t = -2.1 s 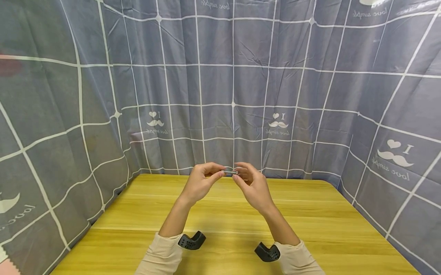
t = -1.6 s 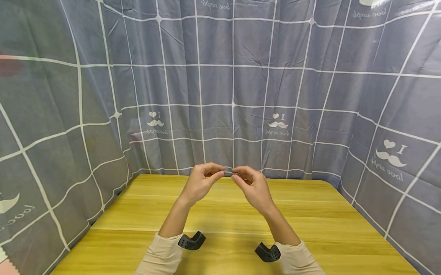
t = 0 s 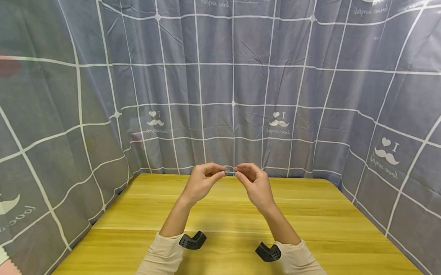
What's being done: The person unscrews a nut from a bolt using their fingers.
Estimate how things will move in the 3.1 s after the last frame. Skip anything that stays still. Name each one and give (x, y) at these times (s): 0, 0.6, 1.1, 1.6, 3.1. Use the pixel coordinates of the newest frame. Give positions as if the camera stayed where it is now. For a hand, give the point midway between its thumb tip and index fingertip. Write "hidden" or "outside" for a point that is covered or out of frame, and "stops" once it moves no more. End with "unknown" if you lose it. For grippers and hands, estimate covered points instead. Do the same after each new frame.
silver metal bolt: (228, 172) (228, 172) (228, 172) (228, 173) (211, 197)
small silver hex nut: (236, 171) (236, 173) (237, 172) (236, 172) (270, 198)
left hand: (224, 172) (223, 172) (222, 172) (222, 172) (205, 196)
right hand: (233, 171) (232, 173) (232, 173) (233, 173) (267, 199)

